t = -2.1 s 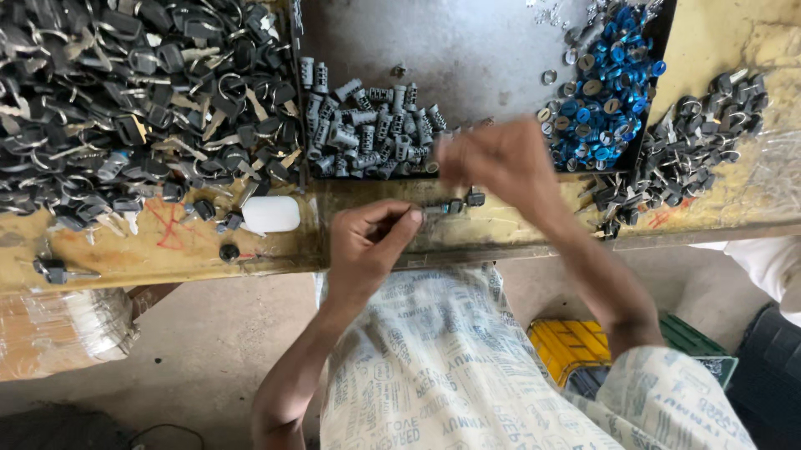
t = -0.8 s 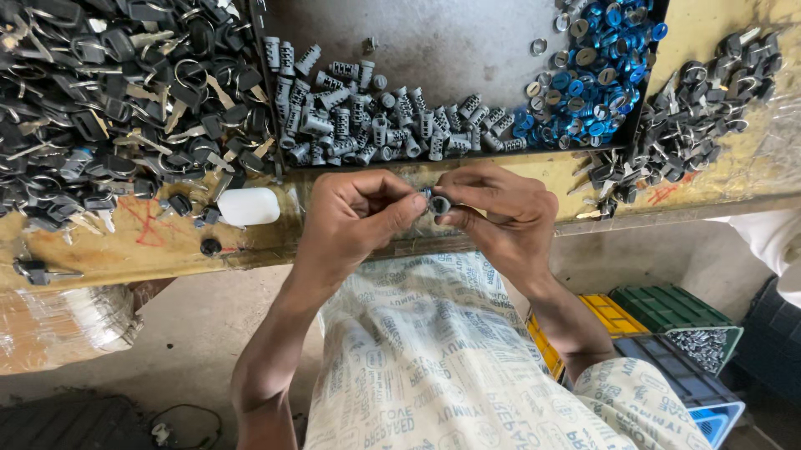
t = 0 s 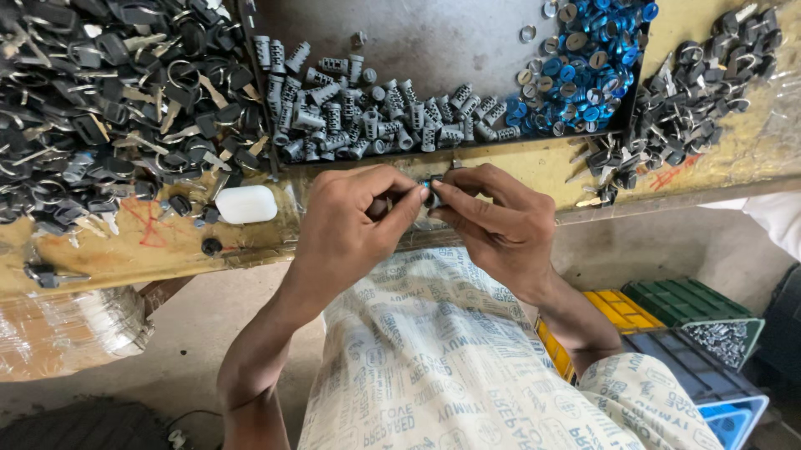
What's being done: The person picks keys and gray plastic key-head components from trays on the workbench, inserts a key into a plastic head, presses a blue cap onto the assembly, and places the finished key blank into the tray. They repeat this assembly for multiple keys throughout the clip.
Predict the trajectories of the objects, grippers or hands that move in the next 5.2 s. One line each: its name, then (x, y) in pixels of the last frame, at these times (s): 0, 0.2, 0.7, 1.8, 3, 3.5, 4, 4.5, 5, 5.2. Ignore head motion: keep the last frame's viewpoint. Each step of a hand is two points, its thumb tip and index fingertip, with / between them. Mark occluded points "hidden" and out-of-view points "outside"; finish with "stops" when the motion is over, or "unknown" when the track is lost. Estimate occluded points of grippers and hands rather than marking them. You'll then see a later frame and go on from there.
pair of black-headed keys on a ring: (450, 175) (450, 175) (450, 175) (450, 175) (450, 175) (450, 175) (450, 175) (450, 175) (450, 175) (426, 213)
gray slotted lock cylinder: (429, 198) (438, 204) (434, 195) (447, 202) (415, 201) (401, 201) (427, 192) (444, 253) (402, 192) (401, 185)
round blue cap: hidden hidden hidden hidden hidden (495, 40) (434, 180) (418, 182) (405, 184) (404, 177)
left hand: (420, 194)/(416, 197) (423, 201)/(422, 207) (423, 190)/(421, 201) (434, 195)/(432, 203) (412, 189)/(412, 187) (400, 189)/(399, 185) (423, 192)/(419, 184) (444, 246)/(449, 236) (407, 191)/(407, 179) (406, 181)/(407, 172)
right hand: (436, 210)/(434, 183) (443, 212)/(440, 184) (433, 207)/(437, 179) (446, 212)/(459, 184) (536, 49)/(542, 44) (518, 51)/(524, 50) (452, 188)/(448, 176) (428, 263)/(444, 237) (461, 181)/(474, 166) (445, 198)/(449, 189)

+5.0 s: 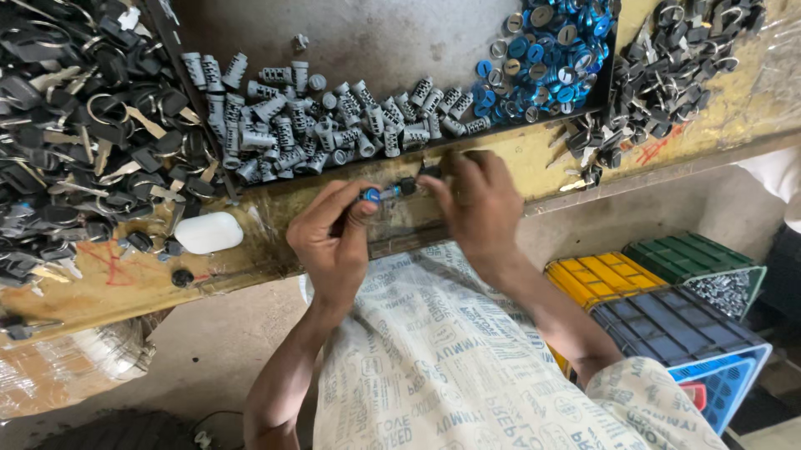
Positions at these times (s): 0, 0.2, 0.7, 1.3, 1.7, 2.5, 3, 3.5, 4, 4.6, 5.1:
pair of black-headed keys on a ring: (418, 180) (399, 219) (386, 203) (385, 199) (361, 243) hidden hidden hidden hidden hidden hidden
gray lock cylinder with blue cap: (389, 193) (383, 197) (369, 196) hidden hidden hidden hidden hidden hidden hidden hidden
gray slotted lock cylinder: (369, 202) (367, 196) (349, 196) (354, 226) hidden hidden hidden hidden hidden hidden hidden
round blue cap: (370, 195) (368, 189) (349, 190) (357, 223) (368, 247) hidden hidden hidden hidden hidden hidden
left hand: (374, 202)/(374, 187) (370, 193)/(372, 180) (348, 192)/(358, 183) (353, 230)/(361, 209) (360, 252)/(363, 242) (264, 226)/(301, 244) (371, 190)/(391, 203) (333, 206)/(344, 201) (352, 205)/(364, 213) (363, 204)/(355, 200) (344, 216)/(344, 211)
right hand: (434, 180)/(446, 163) (420, 199)/(423, 189) (414, 234)/(399, 198) (403, 209)/(414, 188) (374, 239)/(384, 244) outside outside (374, 60)/(377, 61) outside (383, 191)/(378, 186) (362, 210)/(374, 192)

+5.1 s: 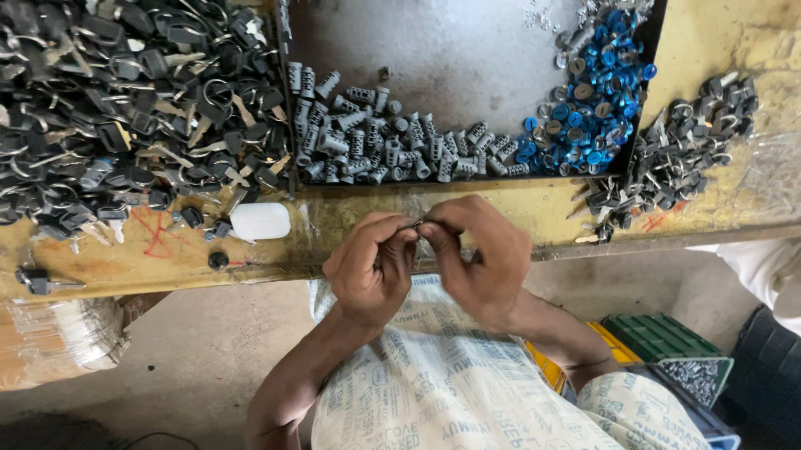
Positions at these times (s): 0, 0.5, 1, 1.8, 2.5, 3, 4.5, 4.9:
left hand: (407, 221)/(405, 217) (387, 203)/(392, 206) (388, 199)/(391, 198) (409, 248)/(423, 244) (437, 299)/(441, 296) (407, 279)/(419, 281) (438, 250)/(434, 256) (444, 270)/(437, 258)
right hand: (424, 218)/(440, 203) (365, 16)/outside (346, 9)/outside (431, 260)/(438, 263) (447, 300)/(449, 289) (488, 123)/(484, 110) (460, 258)/(463, 244) (446, 271)/(456, 255)

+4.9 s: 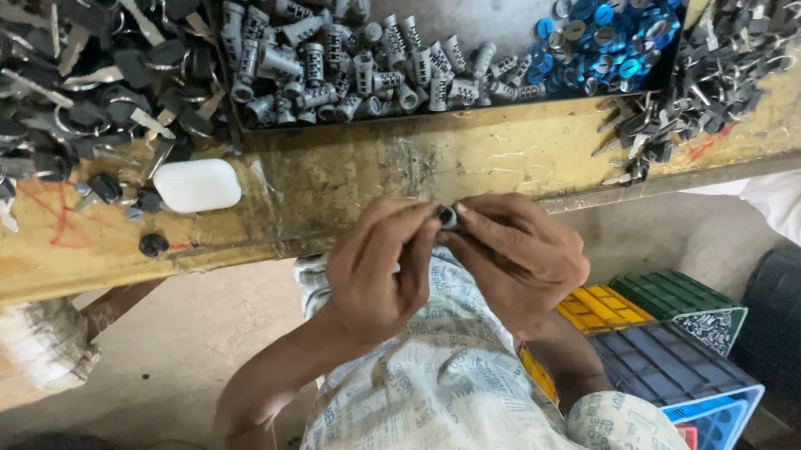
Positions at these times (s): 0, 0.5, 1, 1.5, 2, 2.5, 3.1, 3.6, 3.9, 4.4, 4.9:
gray slotted lock cylinder: (447, 216) (387, 213) (427, 187) (443, 199) (460, 214) (489, 226) (423, 200) (431, 194) (414, 197) (420, 180) (425, 167)
round blue cap: hidden hidden outside outside (468, 203) (498, 222) (432, 195) (438, 189) (420, 192) (439, 178) (434, 163)
pair of black-headed keys on a ring: hidden hidden hidden hidden hidden hidden (556, 177) (481, 166) (476, 167) (466, 160) (452, 143)
left hand: (448, 224)/(438, 209) (379, 205)/(377, 198) (417, 185)/(422, 174) (410, 181)/(424, 164) (458, 212)/(456, 201) (494, 220)/(502, 225) (431, 196)/(431, 185) (438, 197)/(442, 174) (422, 197)/(428, 179) (427, 185)/(436, 173) (426, 180)/(424, 158)
right hand: (450, 229)/(462, 204) (546, 103)/(544, 106) outside (519, 36)/outside (469, 218)/(480, 192) (471, 235)/(492, 225) (543, 193)/(556, 180) (489, 205)/(509, 183) (466, 193)/(487, 185) (457, 178)/(470, 180) outside

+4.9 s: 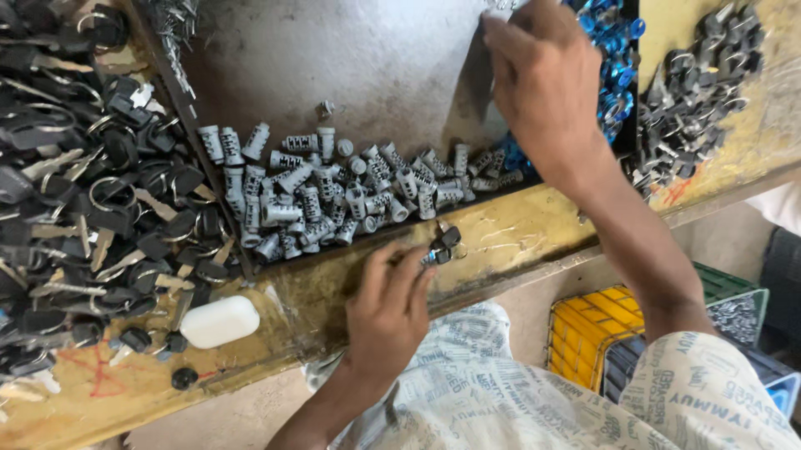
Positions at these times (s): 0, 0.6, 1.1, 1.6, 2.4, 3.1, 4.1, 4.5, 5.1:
left hand: (427, 270)/(422, 251) (417, 267)/(420, 256) (385, 268)/(395, 262) (383, 260)/(390, 263) (405, 285)/(420, 291) (421, 290)/(420, 288) (391, 266)/(394, 267) (395, 264)/(395, 264) (402, 282)/(416, 273)
right hand: (503, 45)/(492, 33) (472, 125)/(465, 124) (438, 198)/(431, 191) (440, 9)/(422, 3) (460, 291)/(455, 285) (441, 277)/(432, 277) (331, 46)/(334, 43) (271, 10)/outside (425, 280)/(442, 282)

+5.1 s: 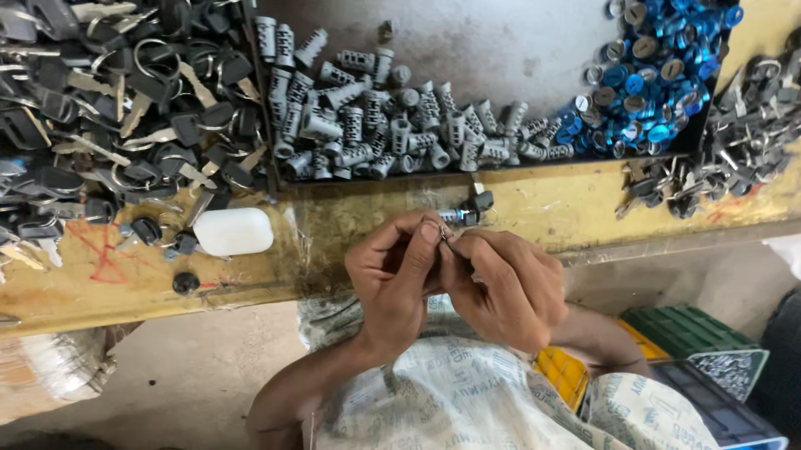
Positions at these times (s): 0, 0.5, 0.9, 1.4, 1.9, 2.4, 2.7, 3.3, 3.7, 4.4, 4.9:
gray slotted lock cylinder: hidden hidden hidden (452, 48) (467, 244) (467, 236) (462, 243) (462, 252) (468, 253) (461, 249) (456, 246)
left hand: (427, 231)/(443, 225) (444, 243)/(453, 234) (409, 220)/(422, 219) (412, 211)/(421, 218) (437, 227)/(453, 240) (447, 229)/(448, 236) (450, 241)/(442, 243) (446, 247)/(442, 251) (449, 250)/(441, 257) (456, 253)/(450, 233) (440, 237)/(442, 236)
right hand: (453, 231)/(474, 233) (478, 241)/(472, 232) (498, 165)/(481, 170) (442, 45)/(446, 31) (481, 241)/(479, 212) (484, 240)/(474, 213) (484, 251)/(471, 222) (490, 256)/(473, 227) (496, 254)/(473, 227) (495, 260)/(469, 217) (476, 254)/(468, 221)

